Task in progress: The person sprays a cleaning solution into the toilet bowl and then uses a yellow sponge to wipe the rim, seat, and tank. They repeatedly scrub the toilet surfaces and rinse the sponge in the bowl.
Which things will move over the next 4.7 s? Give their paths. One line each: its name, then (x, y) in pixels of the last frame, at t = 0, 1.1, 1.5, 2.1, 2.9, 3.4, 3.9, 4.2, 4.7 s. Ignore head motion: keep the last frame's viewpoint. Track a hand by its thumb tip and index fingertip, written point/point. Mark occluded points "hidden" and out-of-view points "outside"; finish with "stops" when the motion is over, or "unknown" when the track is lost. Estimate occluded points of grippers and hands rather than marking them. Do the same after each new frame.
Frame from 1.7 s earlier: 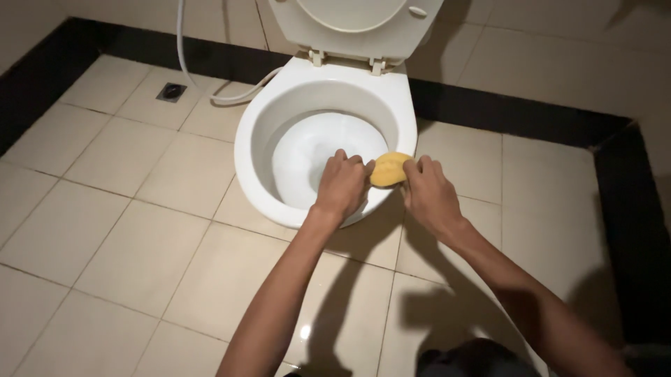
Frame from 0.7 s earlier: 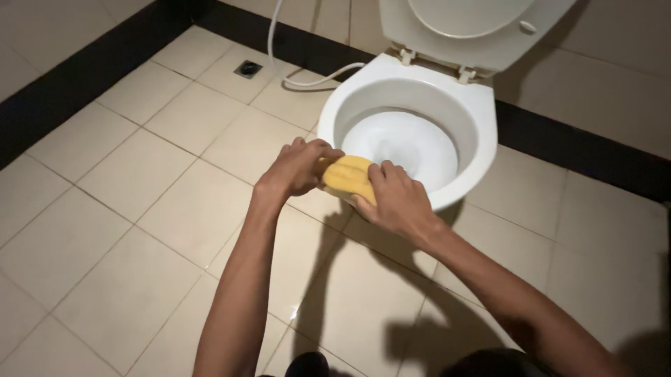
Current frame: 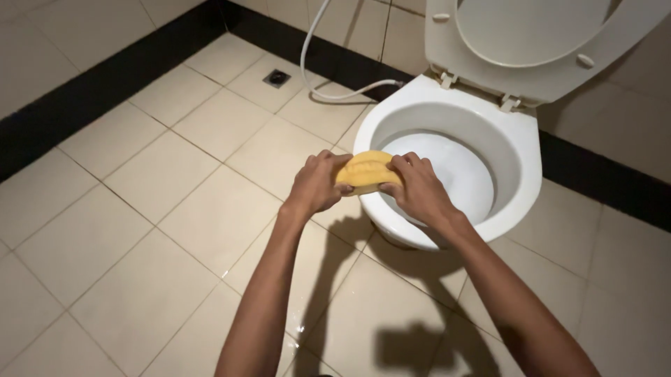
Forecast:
yellow sponge: (368, 171) (370, 126) (368, 127) (358, 147) (374, 131) (373, 140) (378, 170) (382, 191) (436, 180)
left hand: (350, 191)/(351, 157) (346, 149)/(356, 114) (346, 141)/(352, 126) (334, 166)/(344, 135) (359, 143)/(361, 121) (356, 153)/(357, 135) (356, 193)/(351, 168) (354, 215)/(356, 189) (409, 212)/(408, 166)
right hand: (384, 188)/(389, 170) (381, 133)/(384, 118) (381, 139)/(381, 125) (371, 166)/(379, 148) (389, 144)/(394, 132) (388, 150)/(391, 144) (395, 184)/(396, 169) (400, 208)/(402, 188) (448, 199)/(458, 169)

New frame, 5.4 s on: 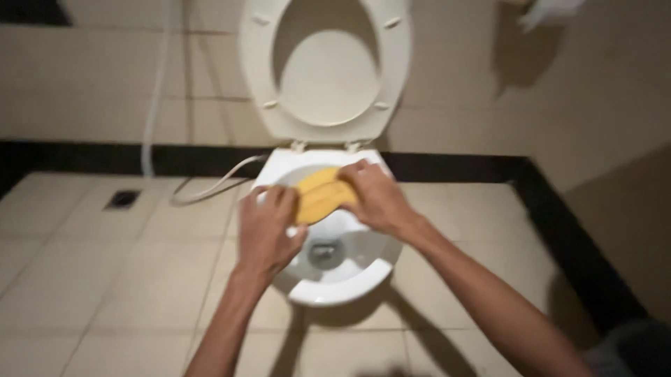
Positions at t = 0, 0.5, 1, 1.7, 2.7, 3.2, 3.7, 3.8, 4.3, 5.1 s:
yellow sponge: (323, 195) (329, 122) (361, 21) outside (379, 27) (359, 4) outside (314, 3) (290, 34) (352, 7)
left hand: (304, 228)/(296, 195) (304, 148)/(308, 126) (329, 48)/(350, 22) (327, 17)/outside (364, 53)/(378, 21) (337, 30)/outside (296, 39)/outside (288, 45)/(298, 1) (282, 79)/(276, 33) (331, 52)/(342, 6)
right hand: (339, 205)/(341, 177) (352, 135)/(345, 106) (382, 46)/(381, 9) (379, 20)/outside (403, 54)/(401, 28) (381, 30)/outside (351, 15)/outside (345, 15)/outside (325, 38)/(298, 14) (377, 27)/outside

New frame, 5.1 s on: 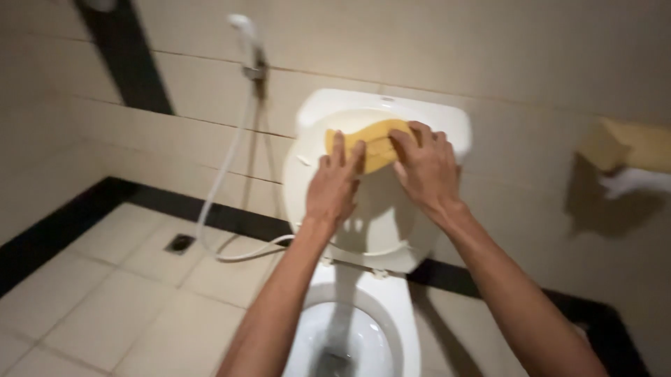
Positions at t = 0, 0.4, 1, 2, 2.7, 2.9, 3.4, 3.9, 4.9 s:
yellow sponge: (372, 145) (390, 172) (418, 233) (375, 264) (324, 247) (303, 236) (287, 209) (300, 140) (381, 137)
left hand: (346, 182)/(361, 143) (367, 199)/(383, 167) (386, 264)/(411, 230) (344, 296)/(370, 271) (303, 276)/(319, 247) (296, 276)/(297, 237) (298, 260)/(278, 209) (304, 200)/(293, 138) (354, 180)/(381, 128)
right hand: (397, 165)/(394, 136) (416, 196)/(417, 169) (440, 257)/(444, 236) (393, 284)/(397, 275) (340, 264)/(343, 255) (319, 253)/(320, 244) (301, 225)/(305, 216) (320, 158)/(324, 146) (398, 165)/(408, 149)

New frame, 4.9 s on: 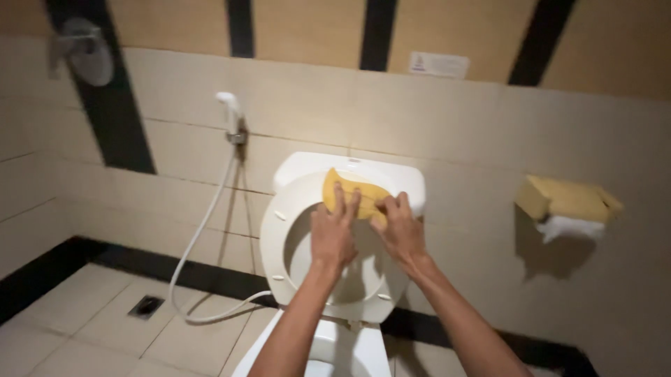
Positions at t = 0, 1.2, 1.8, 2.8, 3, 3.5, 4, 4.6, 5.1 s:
yellow sponge: (356, 197) (390, 289) (360, 298) (304, 287) (312, 285) (343, 253) (338, 164) (346, 186) (342, 189)
left hand: (335, 235)/(355, 189) (374, 320)/(394, 290) (334, 317)/(354, 279) (292, 321)/(282, 275) (301, 318)/(290, 270) (316, 288)/(309, 222) (300, 191)/(299, 120) (340, 212)/(313, 159) (356, 209)/(305, 175)
right hand: (372, 220)/(379, 206) (406, 316)/(418, 298) (379, 325)/(388, 306) (378, 266)/(388, 237) (379, 262)/(388, 236) (405, 259)/(406, 219) (466, 192)/(459, 147) (389, 198)/(384, 161) (400, 201)/(390, 177)

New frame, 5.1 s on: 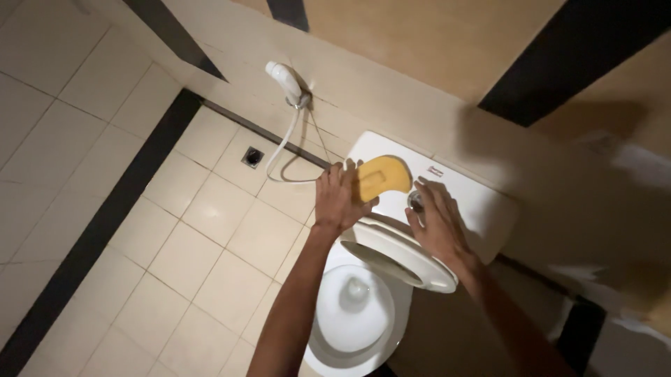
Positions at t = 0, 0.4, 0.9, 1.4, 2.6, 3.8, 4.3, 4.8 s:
yellow sponge: (375, 178) (372, 175) (350, 129) stops
white toilet seat: (394, 257) (394, 257) (394, 257) (368, 195) (357, 216) (355, 225) (336, 300) (336, 300)
left hand: (375, 204)/(349, 162) (369, 213)/(359, 171) (350, 206)/(361, 170) (352, 202)/(361, 167) (321, 224)/(337, 217) (326, 249)/(328, 243) (327, 258)/(327, 248) (307, 273)/(307, 256)
right hand: (407, 214)/(418, 182) (413, 211)/(425, 184) (384, 217)/(402, 192) (380, 218)/(405, 195) (368, 243)/(371, 238) (359, 264)/(362, 260) (354, 272)/(360, 265) (357, 292)/(363, 277)

